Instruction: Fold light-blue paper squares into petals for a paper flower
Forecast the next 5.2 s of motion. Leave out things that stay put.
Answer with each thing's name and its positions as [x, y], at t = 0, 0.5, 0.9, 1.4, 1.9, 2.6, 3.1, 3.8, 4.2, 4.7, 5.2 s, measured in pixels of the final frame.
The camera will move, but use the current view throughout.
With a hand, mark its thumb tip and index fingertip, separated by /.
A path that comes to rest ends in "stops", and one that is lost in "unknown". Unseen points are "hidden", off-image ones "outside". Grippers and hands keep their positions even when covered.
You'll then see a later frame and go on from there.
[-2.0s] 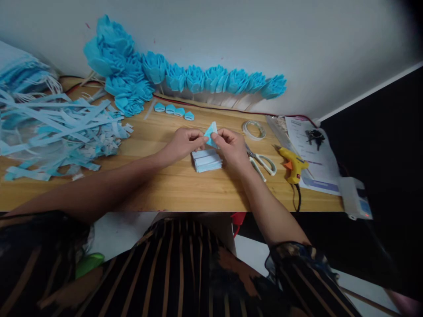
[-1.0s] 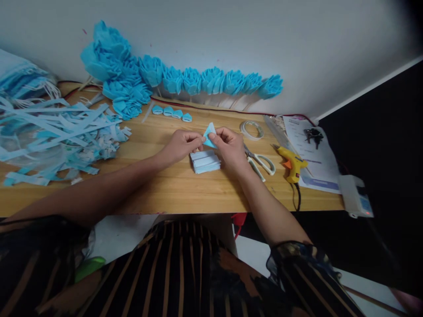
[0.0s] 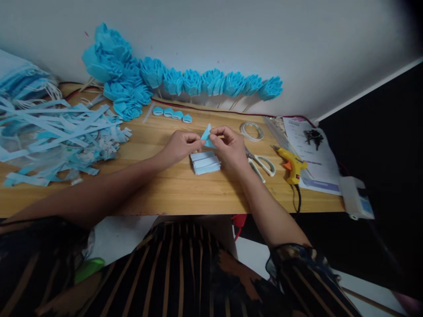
left hand: [204, 142]/[199, 152] [204, 142]/[200, 151] [204, 142]/[200, 150] [205, 142]/[199, 149] [205, 144]/[198, 150] [204, 139]/[200, 143] [207, 141]/[199, 146] [205, 142]/[197, 147] [207, 141]/[200, 142] [204, 135]/[196, 140] [208, 142]/[200, 144]
right hand: [208, 135]/[210, 137] [206, 136]/[210, 139] [207, 136]/[210, 137] [209, 134]/[207, 127] [213, 130]/[212, 141] [209, 133]/[211, 140] [206, 136]/[208, 142] [205, 139]/[210, 145] [203, 141]/[210, 146] [213, 135]/[212, 127] [204, 141]/[206, 128]

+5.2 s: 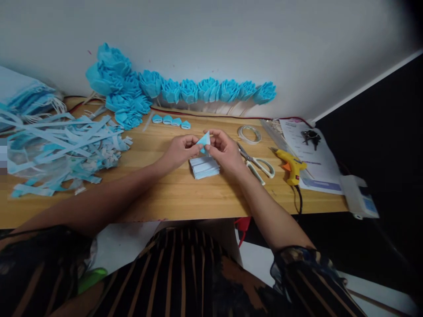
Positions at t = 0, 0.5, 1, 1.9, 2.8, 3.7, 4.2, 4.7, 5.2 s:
left hand: [205, 147]/[199, 149] [200, 139]/[194, 145] [202, 142]/[196, 145] [204, 145]/[198, 146] [206, 152]/[198, 155] [206, 147]/[198, 152] stops
right hand: [202, 146]/[203, 134] [208, 145]/[205, 134] [204, 146]/[203, 147] [203, 144]/[203, 134] [204, 145]/[206, 145] [209, 144]/[199, 145] [210, 144]/[199, 146] [209, 138]/[207, 144] [204, 142]/[209, 146]

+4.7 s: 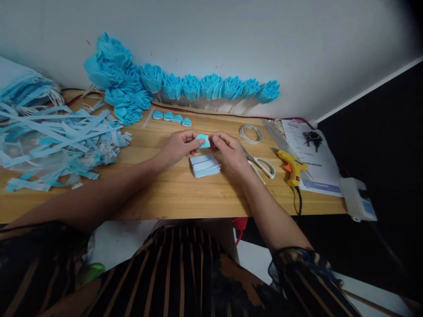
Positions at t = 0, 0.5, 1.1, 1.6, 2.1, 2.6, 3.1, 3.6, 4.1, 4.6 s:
right hand: [211, 136]/[208, 142] [205, 140]/[210, 144] [206, 142]/[210, 145] [210, 135]/[209, 145] [205, 141]/[208, 147] [205, 143]/[209, 148] [204, 142]/[209, 144] [208, 139]/[211, 143] [205, 142]/[208, 143] [210, 144]/[205, 145]

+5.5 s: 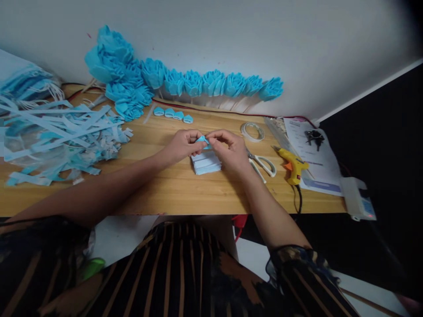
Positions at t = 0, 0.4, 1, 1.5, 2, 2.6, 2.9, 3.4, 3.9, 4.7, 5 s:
left hand: [206, 145]/[202, 146] [208, 145]/[201, 147] [206, 140]/[201, 143] [207, 140]/[200, 144] [207, 143]/[200, 146] [206, 141]/[200, 144] [205, 142]/[201, 145] [206, 144]/[201, 147] [201, 139]/[196, 141] stops
right hand: [209, 140]/[205, 141] [207, 141]/[207, 129] [214, 134]/[210, 124] [208, 141]/[206, 127] [207, 141]/[204, 129] [209, 141]/[205, 127] [208, 140]/[204, 128] [207, 141]/[204, 137] [253, 118]/[251, 121] [241, 148]/[239, 149] [243, 148]/[238, 149]

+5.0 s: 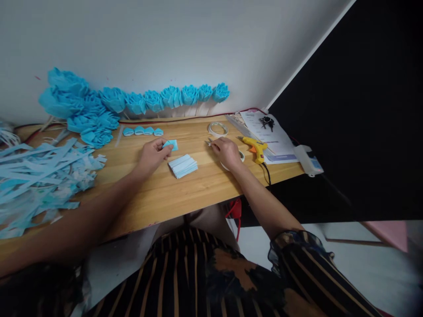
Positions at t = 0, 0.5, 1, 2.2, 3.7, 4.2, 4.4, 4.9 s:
light-blue folded paper petal: [171, 145] [171, 146] [173, 146] [176, 147] [172, 144] [178, 151] [179, 149] [177, 141]
left hand: [174, 146]/[169, 149] [174, 146]/[170, 150] [176, 147]/[171, 150] [177, 148]/[172, 153] [174, 145]/[171, 149] [181, 154]/[176, 156] [180, 149]/[176, 156] [177, 147]/[172, 150]
right hand: [213, 145]/[210, 147] [215, 145]/[212, 147] [216, 139]/[213, 141] [184, 144]/[179, 143] [182, 148]/[175, 146] [180, 151]/[173, 140] [180, 148]/[174, 136] [179, 147]/[174, 133]

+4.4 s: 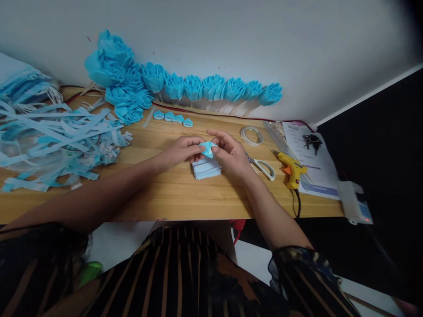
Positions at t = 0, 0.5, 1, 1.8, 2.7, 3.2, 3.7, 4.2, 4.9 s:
light-blue folded paper petal: [208, 149] [208, 139] [207, 140] [205, 138] [206, 140] stops
small white tape piece: hidden hidden hidden hidden [241, 141] [211, 136] hidden hidden hidden
left hand: [208, 149]/[202, 155] [205, 145]/[200, 147] [209, 147]/[202, 149] [205, 144]/[199, 148] [208, 147]/[201, 151] [208, 144]/[203, 147] [206, 145]/[201, 151] stops
right hand: [210, 148]/[206, 132] [208, 147]/[206, 129] [210, 144]/[210, 127] [241, 152]/[239, 151] [242, 141]/[239, 142] [211, 137]/[208, 139] [217, 136]/[212, 138] [216, 141]/[209, 141] [213, 143]/[207, 143]

